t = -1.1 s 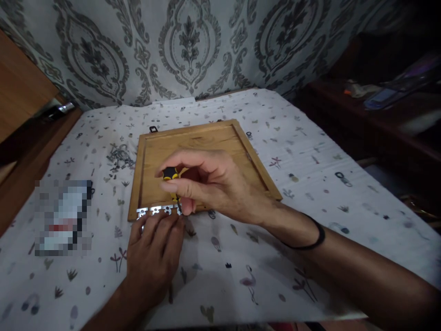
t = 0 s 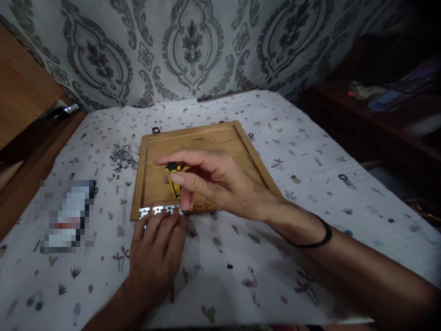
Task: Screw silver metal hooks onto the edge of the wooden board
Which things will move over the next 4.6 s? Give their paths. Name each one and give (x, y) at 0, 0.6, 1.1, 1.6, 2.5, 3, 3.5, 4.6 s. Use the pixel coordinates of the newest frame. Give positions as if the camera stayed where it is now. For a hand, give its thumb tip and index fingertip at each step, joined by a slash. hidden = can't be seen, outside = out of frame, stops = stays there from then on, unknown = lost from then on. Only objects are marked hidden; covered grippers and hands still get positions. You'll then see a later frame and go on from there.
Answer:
yellow and black screwdriver: (175, 182) (176, 185) (177, 185) (177, 187) (179, 188) (180, 185) (180, 185) (178, 194)
right hand: (166, 181)/(159, 175) (165, 185)/(158, 180) (166, 185)/(161, 182) (166, 188)/(163, 183) (156, 200)/(180, 189) (158, 195)/(185, 184) (158, 198)/(179, 187) (158, 214)/(182, 203)

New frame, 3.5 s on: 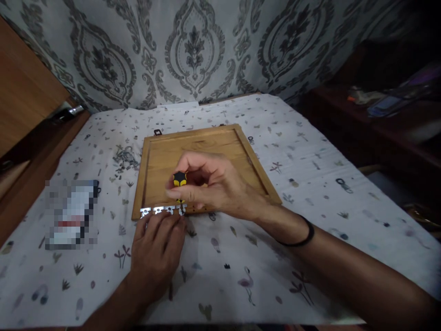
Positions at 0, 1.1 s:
right hand: (160, 199)/(179, 189) (159, 214)/(181, 204)

